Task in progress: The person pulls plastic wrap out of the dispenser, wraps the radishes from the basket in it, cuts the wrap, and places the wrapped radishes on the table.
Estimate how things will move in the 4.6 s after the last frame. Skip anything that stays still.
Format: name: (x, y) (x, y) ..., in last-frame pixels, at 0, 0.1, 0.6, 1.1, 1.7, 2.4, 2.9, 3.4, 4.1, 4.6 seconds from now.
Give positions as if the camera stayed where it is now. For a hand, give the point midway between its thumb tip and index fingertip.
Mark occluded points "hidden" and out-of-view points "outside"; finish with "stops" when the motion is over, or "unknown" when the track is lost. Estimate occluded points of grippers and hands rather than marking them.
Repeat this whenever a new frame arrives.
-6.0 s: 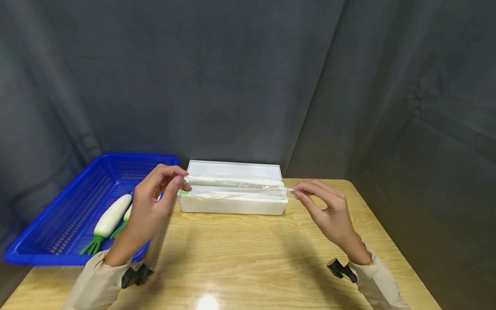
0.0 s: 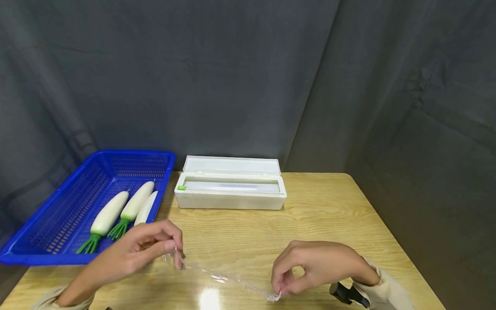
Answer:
clear plastic wrap sheet: (229, 239) (229, 242) (231, 249) (233, 251) (232, 251) (232, 252) stops
left hand: (177, 250) (178, 257) (189, 294) (194, 308) outside outside outside outside (208, 287) (201, 223)
right hand: (284, 300) (283, 302) (283, 308) outside outside outside outside outside outside (265, 293)

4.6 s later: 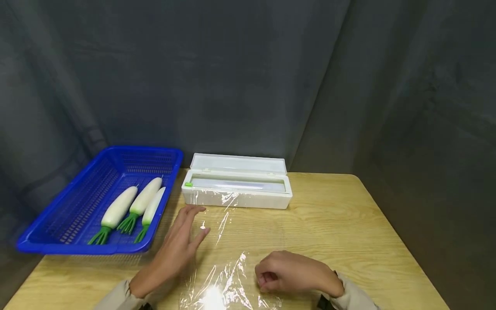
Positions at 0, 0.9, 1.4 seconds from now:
left hand: (207, 219) (194, 190) (194, 186)
right hand: (268, 291) (246, 214) (226, 189)

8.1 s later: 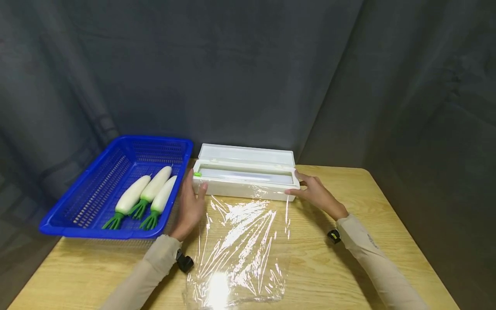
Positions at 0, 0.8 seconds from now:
left hand: (199, 177) (189, 167)

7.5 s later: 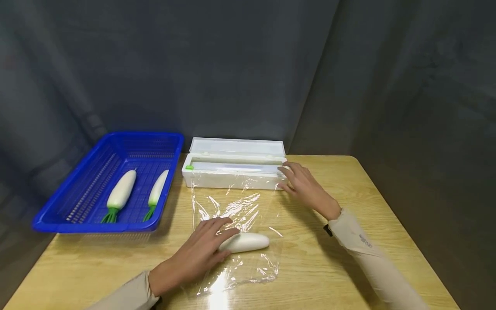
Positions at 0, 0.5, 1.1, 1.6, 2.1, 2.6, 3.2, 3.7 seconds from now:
clear plastic wrap sheet: (234, 232) (234, 232) (234, 230) (234, 228) (234, 217) (235, 214) stops
white radish with green leaves: (239, 243) (237, 243) (237, 243) (237, 243) (238, 239) (237, 231) stops
left hand: (237, 245) (220, 290) (207, 304) (199, 287) (202, 242) (205, 224) (204, 227) (205, 217)
right hand: (281, 177) (273, 240) (272, 290) (272, 275) (278, 249) (272, 224) (266, 224) (255, 235)

